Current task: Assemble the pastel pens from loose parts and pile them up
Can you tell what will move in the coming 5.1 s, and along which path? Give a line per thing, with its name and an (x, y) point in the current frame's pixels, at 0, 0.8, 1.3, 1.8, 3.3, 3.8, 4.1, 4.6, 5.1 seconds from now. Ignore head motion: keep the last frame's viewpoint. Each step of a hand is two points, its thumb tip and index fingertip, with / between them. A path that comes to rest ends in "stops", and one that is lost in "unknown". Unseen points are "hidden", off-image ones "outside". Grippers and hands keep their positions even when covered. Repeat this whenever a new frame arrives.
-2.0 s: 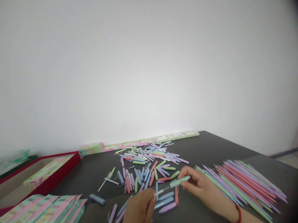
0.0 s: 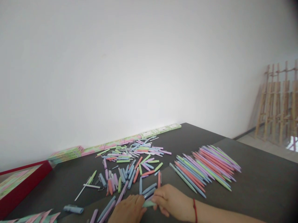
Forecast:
mint green pen: (149, 204) (150, 202) (149, 207) (146, 205) (174, 178) stops
mint green pen: (183, 178) (183, 178) (183, 178) (183, 178) (183, 178) (175, 171) (178, 172) (148, 208) (152, 204)
right hand: (153, 202)/(155, 210) (153, 210)/(153, 204) (153, 212)/(152, 209) (152, 204)/(156, 217) (179, 177)/(182, 174) (181, 175)/(182, 176) (185, 174)/(183, 172) (160, 214)/(163, 208) (160, 218)/outside

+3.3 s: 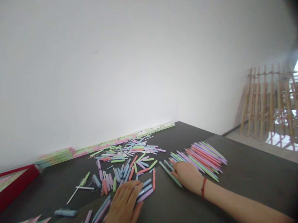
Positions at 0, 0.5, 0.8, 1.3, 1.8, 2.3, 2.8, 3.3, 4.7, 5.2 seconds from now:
mint green pen: (169, 166) (168, 166) (170, 167) (144, 200) (147, 198) (145, 198) (141, 204) (141, 207) (144, 189) (149, 165)
pen grip section with white refill: hidden hidden hidden hidden hidden hidden hidden hidden (138, 199) (139, 185)
left hand: (138, 200)/(143, 186) (138, 201)/(144, 188) (138, 201)/(144, 187) (144, 202)/(149, 201) (144, 205)/(148, 203) (145, 204)/(146, 200) (139, 208)/(142, 207) unknown
right hand: (173, 173)/(175, 170) (175, 171)/(175, 172) (178, 170)/(177, 168) (155, 209)/(158, 203) (155, 212)/(167, 221) (156, 207)/(155, 202) (145, 210)/(148, 206) (143, 210)/(148, 207) (152, 192)/(151, 189) (153, 165)/(153, 167)

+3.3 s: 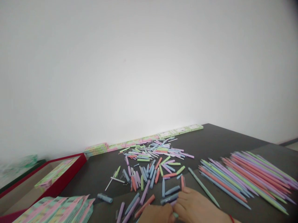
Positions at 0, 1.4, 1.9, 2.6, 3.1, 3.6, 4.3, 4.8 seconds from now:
mint green pen: (175, 215) (176, 196) (184, 171) (185, 184) (183, 190) (184, 201) (187, 206) (190, 210)
pen grip section with white refill: hidden (167, 202) (167, 188) (166, 188) (170, 191) (155, 178) (161, 183) (167, 186)
small metal spring: hidden hidden hidden hidden hidden (158, 218) (158, 218) (177, 177)
right hand: (173, 216)/(177, 215) (183, 200)/(181, 196) (185, 171)/(185, 172) (181, 185)/(183, 187) (180, 193)/(178, 192) (183, 208)/(181, 208) (180, 212)/(179, 212) (177, 178)/(179, 182)

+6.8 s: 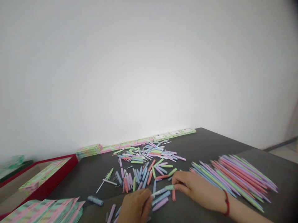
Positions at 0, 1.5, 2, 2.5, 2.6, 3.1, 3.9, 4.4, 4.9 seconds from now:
mint green pen: (169, 188) (163, 210) (165, 208) (162, 212) (165, 209) (168, 217) (164, 213) (163, 215) (169, 220)
left hand: (151, 197)/(149, 207) (159, 216)/(159, 216) (159, 213)/(158, 211) (160, 217)/(160, 210) (159, 215)/(158, 209) (162, 222)/(162, 220) (161, 216)/(161, 220) (158, 220)/outside (161, 221)/(163, 220)
right hand: (175, 186)/(176, 195) (168, 206)/(171, 219) (168, 213)/(168, 209) (165, 212)/(169, 217) (167, 218)/(166, 208) (167, 211)/outside (168, 216)/(172, 221) (167, 219)/(169, 218) (165, 215)/outside

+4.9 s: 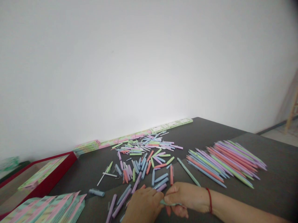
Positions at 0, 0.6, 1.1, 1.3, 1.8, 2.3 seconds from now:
mint green pen: (168, 203) (161, 187) (160, 186) (160, 187) (158, 187) (161, 189)
left hand: (160, 204)/(162, 203) (151, 191)/(155, 192) (149, 190)/(153, 192) (151, 192)/(155, 191) (152, 195)/(155, 186) (153, 195)/(157, 191)
right hand: (163, 199)/(169, 216) (166, 188)/(169, 188) (166, 189)/(170, 188) (165, 188)/(169, 189) (165, 190)/(167, 190) (167, 190)/(171, 195)

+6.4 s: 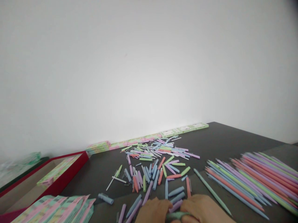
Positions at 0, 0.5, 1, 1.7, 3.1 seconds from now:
mint green pen: (176, 216) (179, 216) (177, 216) (176, 216) (211, 180)
left hand: (172, 220)/(172, 213) (170, 220)/(172, 219) (169, 216)/outside outside unknown
right hand: (179, 216)/(183, 220) (180, 222)/(184, 221) (180, 222)/(182, 219) (181, 221)/(186, 221) (221, 197)/(218, 192)

